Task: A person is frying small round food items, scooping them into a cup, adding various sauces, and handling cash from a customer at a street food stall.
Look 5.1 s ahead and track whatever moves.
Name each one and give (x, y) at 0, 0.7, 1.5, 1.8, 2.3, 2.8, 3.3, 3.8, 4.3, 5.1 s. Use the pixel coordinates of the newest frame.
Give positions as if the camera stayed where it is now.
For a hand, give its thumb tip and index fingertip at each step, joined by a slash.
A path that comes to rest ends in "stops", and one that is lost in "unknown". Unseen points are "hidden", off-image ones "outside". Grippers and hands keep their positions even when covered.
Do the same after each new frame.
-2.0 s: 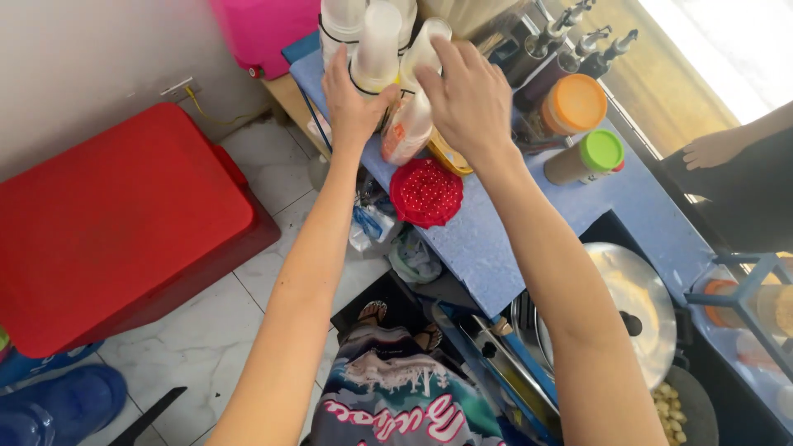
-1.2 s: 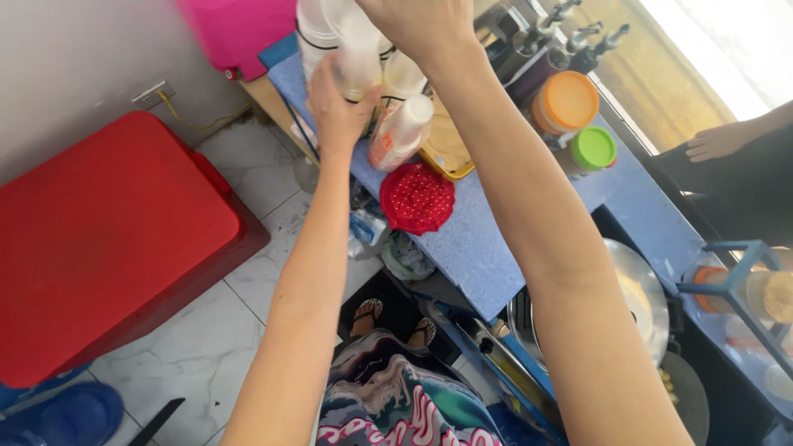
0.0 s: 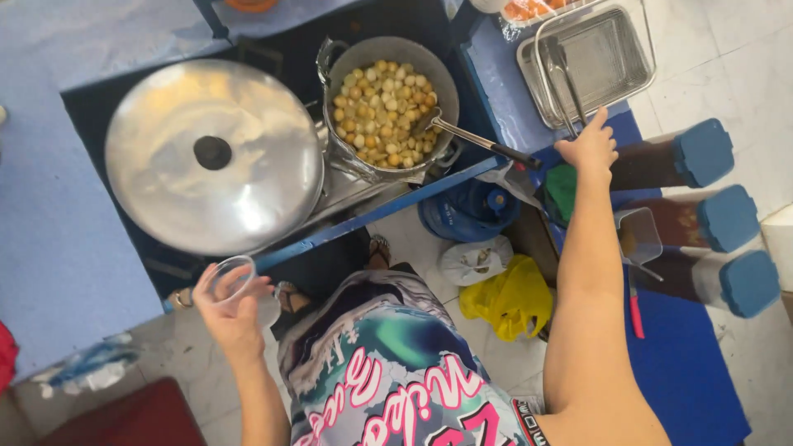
clear plastic cup: (238, 289) (360, 189) (365, 166) (368, 148) (365, 149) (358, 154) stops
metal tongs: (564, 84) (507, 87) (432, 112) (428, 109) (426, 126) (417, 135) (425, 124) (413, 96) (422, 99) (411, 101)
left hand: (251, 298)/(210, 269) (382, 205)/(348, 179) (386, 169)/(352, 158) (388, 156)/(355, 140) (384, 156)/(355, 137) (375, 158)/(346, 144) (381, 163)/(349, 148) (376, 157)/(347, 146) (382, 163)/(353, 150) (379, 163)/(350, 152)
right hand: (558, 145)/(604, 112) (518, 141)/(539, 121) (464, 115)/(469, 119) (460, 121)/(466, 110) (470, 133)/(467, 117) (451, 141)/(452, 127) (461, 136)/(460, 122) (444, 109)/(454, 93) (457, 114)/(462, 100) (449, 115)/(451, 101)

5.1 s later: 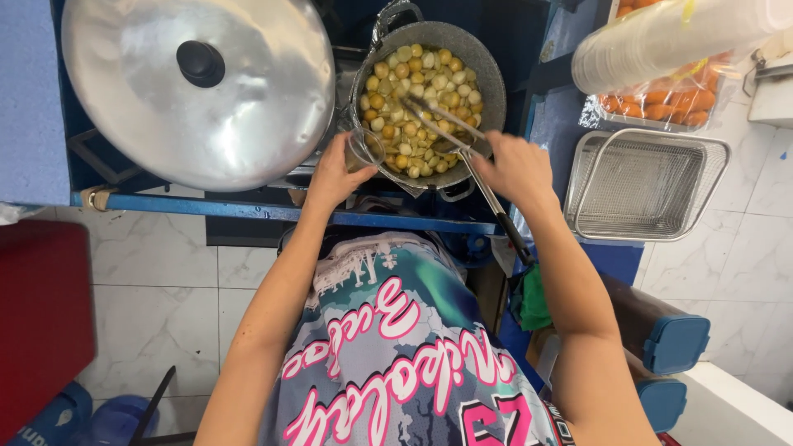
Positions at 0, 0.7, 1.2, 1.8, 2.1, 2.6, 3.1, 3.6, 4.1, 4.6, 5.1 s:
metal tongs: (446, 124) (445, 81) (453, 128) (444, 155) (432, 155) (445, 142) (480, 134) (443, 165) (431, 131) (440, 156) (430, 176)
right hand: (473, 164)/(485, 149) (493, 95)/(477, 102) (486, 158)/(504, 141) (473, 182)/(489, 169) (465, 180)/(474, 167) (474, 186)/(486, 167) (497, 165)/(515, 156) (477, 201)/(491, 176) (454, 159)/(466, 148) (466, 186)/(481, 175) (459, 208)/(473, 188)

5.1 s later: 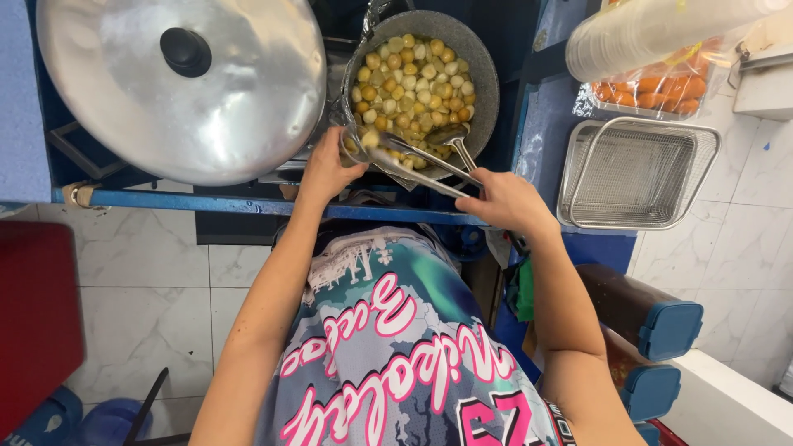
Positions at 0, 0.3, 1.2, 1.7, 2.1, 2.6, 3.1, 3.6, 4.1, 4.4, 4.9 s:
metal tongs: (428, 166) (417, 117) (416, 103) (403, 98) (413, 89) (430, 117) (447, 127) (450, 136) (472, 87) (474, 93) (427, 157)
right hand: (457, 198)/(470, 178) (447, 148)/(458, 135) (440, 138)/(454, 128) (435, 124)/(446, 118) (441, 122)/(455, 115) (460, 155)/(471, 139) (479, 149)/(483, 144) (481, 171)/(492, 158) (492, 118)/(504, 113) (499, 119)/(508, 114) (463, 191)/(473, 169)

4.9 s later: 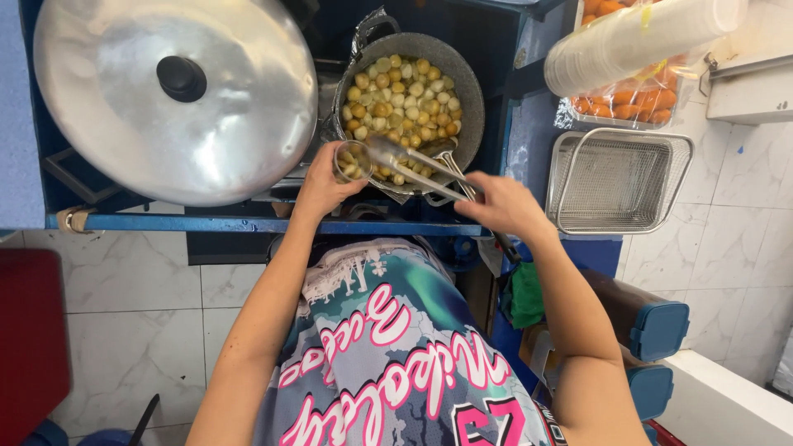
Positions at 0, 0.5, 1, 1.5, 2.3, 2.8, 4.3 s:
metal tongs: (421, 170) (448, 99) (428, 155) (421, 134) (421, 144) (419, 137) (414, 129)
right hand: (456, 201)/(466, 181) (467, 130)/(481, 124) (456, 197)/(464, 181) (451, 169)/(462, 161) (452, 177)/(462, 164) (452, 172)/(461, 160) (444, 166)/(453, 153)

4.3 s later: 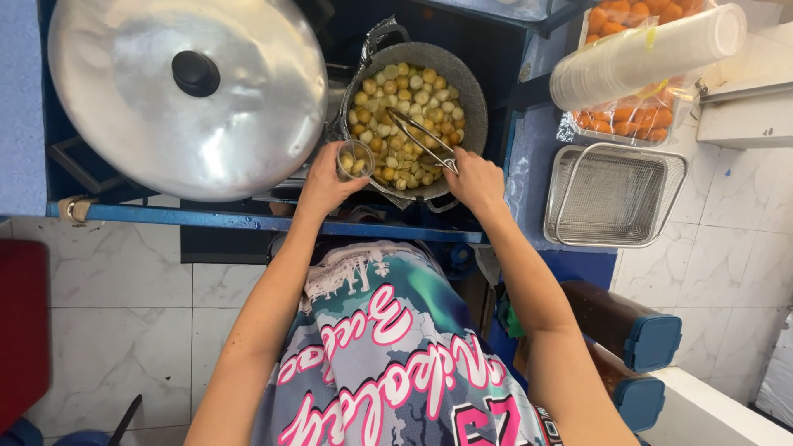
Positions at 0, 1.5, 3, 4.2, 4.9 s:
metal tongs: (421, 136) (467, 143) (457, 139) (412, 197) (465, 147)
right hand: (449, 173)/(458, 161) (490, 175)/(501, 166) (463, 163)/(484, 163) (441, 239)/(449, 215) (496, 173)/(502, 164)

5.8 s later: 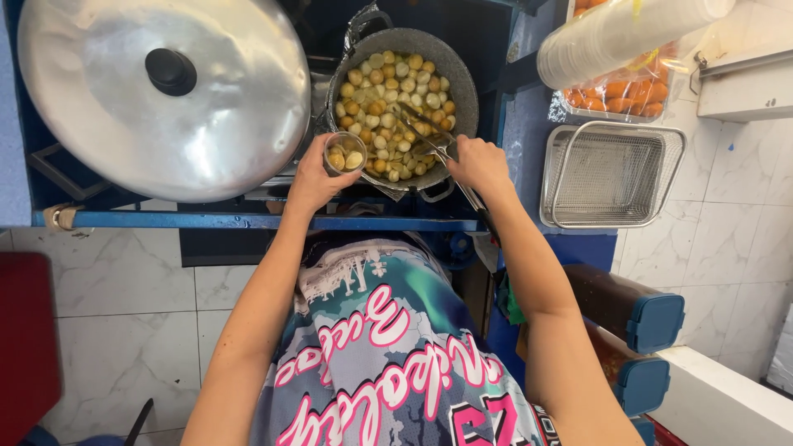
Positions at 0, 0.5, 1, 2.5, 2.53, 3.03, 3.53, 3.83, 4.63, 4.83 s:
clear plastic cup: (344, 155) (344, 156) (344, 155) (379, 141) (377, 144) (409, 165) (334, 195) (337, 216) (369, 233) (393, 241)
metal tongs: (428, 131) (429, 147) (424, 172) (480, 180) (486, 185) (578, 201) (614, 306) stops
blue sauce container lid: (643, 385) (643, 385) (643, 385) (643, 385) (643, 385) (643, 385) (643, 385) (643, 385) (628, 369) (624, 365)
left hand: (364, 174)/(338, 137) (363, 177)/(338, 141) (364, 173)/(337, 138) (392, 164)/(365, 111) (390, 166)/(363, 113) (424, 193)/(404, 130) (349, 223)/(330, 164) (348, 238)/(340, 192) (375, 256)/(374, 207) (402, 267)/(395, 213)
right hand: (449, 165)/(462, 152) (451, 192)/(459, 169) (455, 200)/(461, 185) (483, 228)/(495, 211) (488, 231)/(501, 215) (549, 237)/(571, 236) (619, 319)/(647, 323) (618, 399)/(649, 403) unknown

